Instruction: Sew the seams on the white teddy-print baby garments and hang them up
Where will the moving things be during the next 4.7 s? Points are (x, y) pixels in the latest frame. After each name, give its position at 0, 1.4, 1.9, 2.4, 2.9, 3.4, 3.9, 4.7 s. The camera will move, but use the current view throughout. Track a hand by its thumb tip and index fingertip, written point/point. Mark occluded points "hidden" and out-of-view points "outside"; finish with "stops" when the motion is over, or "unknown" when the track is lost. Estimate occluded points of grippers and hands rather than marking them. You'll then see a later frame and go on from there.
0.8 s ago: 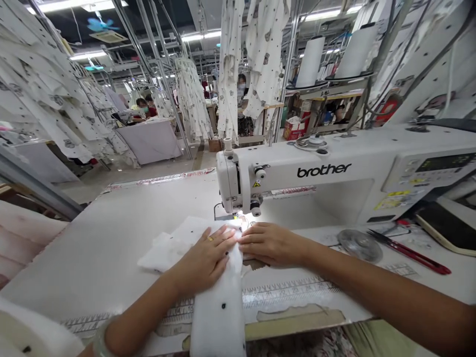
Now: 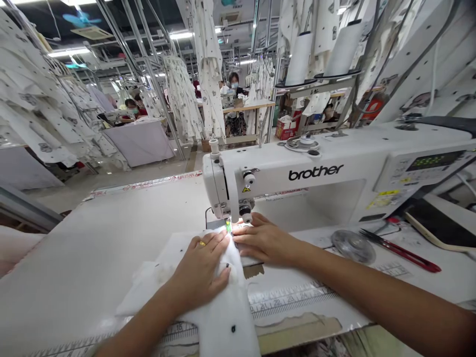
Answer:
white ruffled fabric piece: (208, 293) (206, 301) (183, 331) hidden hidden hidden hidden hidden
white teddy-print baby garment: hidden outside outside outside (96, 331) (148, 288) (146, 274) (162, 257)
right hand: (241, 253)/(232, 243) (244, 258)/(228, 251) outside/(195, 334) (188, 324)/(184, 286) outside/(195, 328) (223, 281)/(220, 254) (220, 344)/(209, 288) (235, 253)/(232, 252)

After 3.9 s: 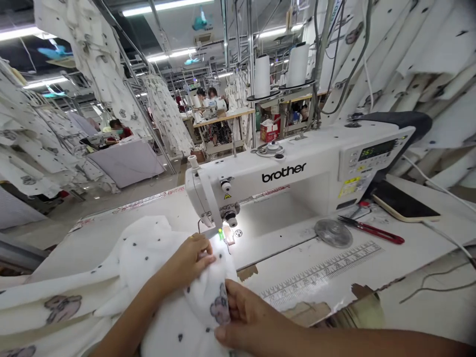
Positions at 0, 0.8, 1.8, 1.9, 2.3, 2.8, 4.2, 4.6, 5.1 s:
white teddy-print baby garment: (141, 293) (157, 274) (154, 274) (155, 275) (158, 275) (158, 275) (155, 276) (156, 271) (155, 272)
left hand: (212, 253)/(209, 256) (217, 239)/(210, 245) (216, 245)/(214, 248) (214, 245)/(213, 248) (210, 240)/(214, 241) (214, 238)/(214, 238) (218, 246)/(225, 248) (214, 276)/(222, 258) (216, 247)/(211, 244)
right hand: (215, 344)/(204, 295) (230, 258)/(227, 258) (231, 264)/(229, 258) (232, 261)/(231, 258) (230, 251)/(228, 248) (233, 255)/(229, 246) (241, 265)/(246, 269) (241, 265)/(245, 268) (229, 267)/(225, 257)

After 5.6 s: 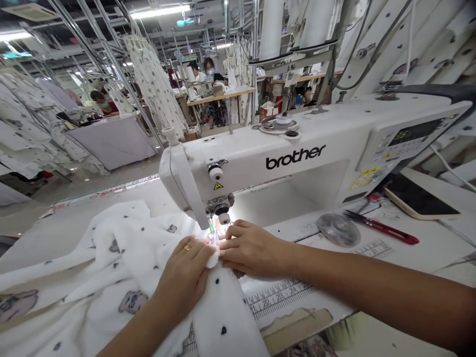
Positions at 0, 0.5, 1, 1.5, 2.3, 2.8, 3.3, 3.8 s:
white ruffled fabric piece: (222, 315) (219, 307) (222, 317) (222, 311) (225, 313) (227, 319) (233, 329) (205, 334)
white teddy-print baby garment: (123, 278) (122, 274) (128, 274) (125, 274) (120, 276) (110, 289) (103, 316) (80, 325)
left hand: (201, 257)/(216, 256) (201, 237)/(202, 240) (205, 252)/(216, 252) (207, 251)/(218, 247) (209, 256)/(220, 244) (207, 245)/(216, 235) (201, 311)/(206, 275) (148, 320)/(175, 289)
right hand: (222, 262)/(228, 260) (223, 253)/(222, 253) (225, 257)/(227, 257) (228, 261)/(223, 258) (225, 252)/(222, 242) (224, 243)/(224, 234) outside outside

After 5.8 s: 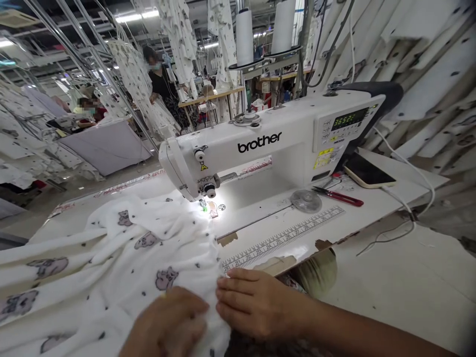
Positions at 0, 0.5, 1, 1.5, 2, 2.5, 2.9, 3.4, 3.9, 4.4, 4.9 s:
white ruffled fabric piece: hidden hidden hidden hidden hidden (228, 269) (219, 262) (210, 263) (211, 268) (215, 266) (216, 267)
white teddy-print baby garment: (123, 268) (131, 257) (136, 244) (140, 236) (135, 238) (132, 240) (128, 236) (126, 238) (127, 239) (136, 236) (134, 238)
right hand: (226, 315)/(221, 307) (243, 306)/(248, 304) (239, 292)/(242, 288) (228, 264)/(230, 265) (222, 247)/(227, 252) (217, 234)/(220, 242) (213, 222)/(213, 228) (211, 222)/(212, 226) (221, 235)/(219, 237) (221, 237)/(227, 238) (220, 235)/(223, 234)

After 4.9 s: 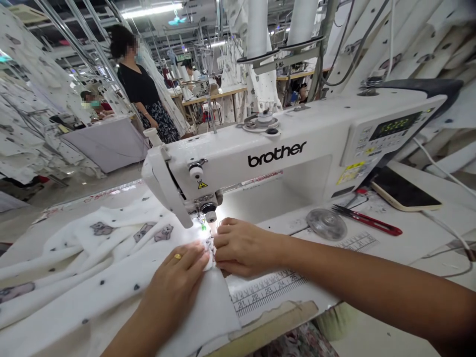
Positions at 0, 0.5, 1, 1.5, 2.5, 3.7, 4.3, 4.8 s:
white ruffled fabric piece: (212, 312) (199, 292) (200, 285) (192, 286) (199, 283) hidden hidden hidden
white teddy-print baby garment: (108, 273) (95, 276) (97, 269) (99, 266) (92, 269) (88, 269) (95, 267) (92, 268)
left hand: (200, 265)/(211, 258) (195, 252)/(210, 241) (195, 244)/(208, 235) (173, 248)/(185, 239) (188, 256)/(203, 243) (195, 265)/(206, 264) (187, 265)/(202, 254) (200, 264)/(210, 265)
right hand: (219, 265)/(223, 262) (211, 250)/(212, 243) (212, 248)/(215, 242) (217, 278)/(212, 270) (217, 286)/(220, 278) (223, 308)/(220, 292) (220, 261)/(211, 258) (221, 272)/(218, 271)

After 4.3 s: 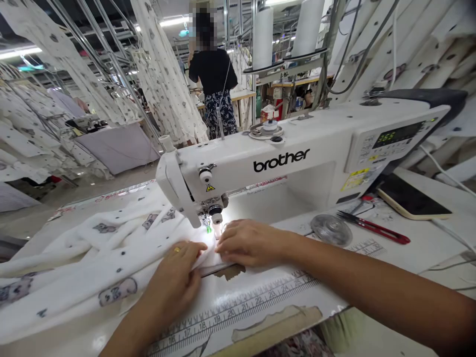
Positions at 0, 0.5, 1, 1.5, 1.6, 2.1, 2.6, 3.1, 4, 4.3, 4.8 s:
white teddy-print baby garment: (108, 263) (106, 263) (112, 259) (112, 261) (112, 261) (110, 262) (109, 261) (109, 262) (111, 254) stops
left hand: (193, 266)/(207, 255) (205, 265)/(214, 267) (210, 257)/(217, 256) (206, 272)/(218, 264) (206, 271)/(218, 265) (204, 263)/(213, 261) (205, 259)/(213, 255) (207, 257)/(214, 245) (203, 247)/(212, 242) (204, 246)/(210, 238) (204, 243)/(208, 238)
right hand: (225, 263)/(216, 260) (226, 274)/(222, 273) (225, 276)/(224, 271) (226, 275)/(225, 271) (226, 273)/(227, 269) (223, 269)/(226, 267) (223, 262)/(224, 261) (218, 253)/(212, 247) (219, 252)/(211, 238) (218, 252)/(215, 247) (218, 254)/(212, 249)

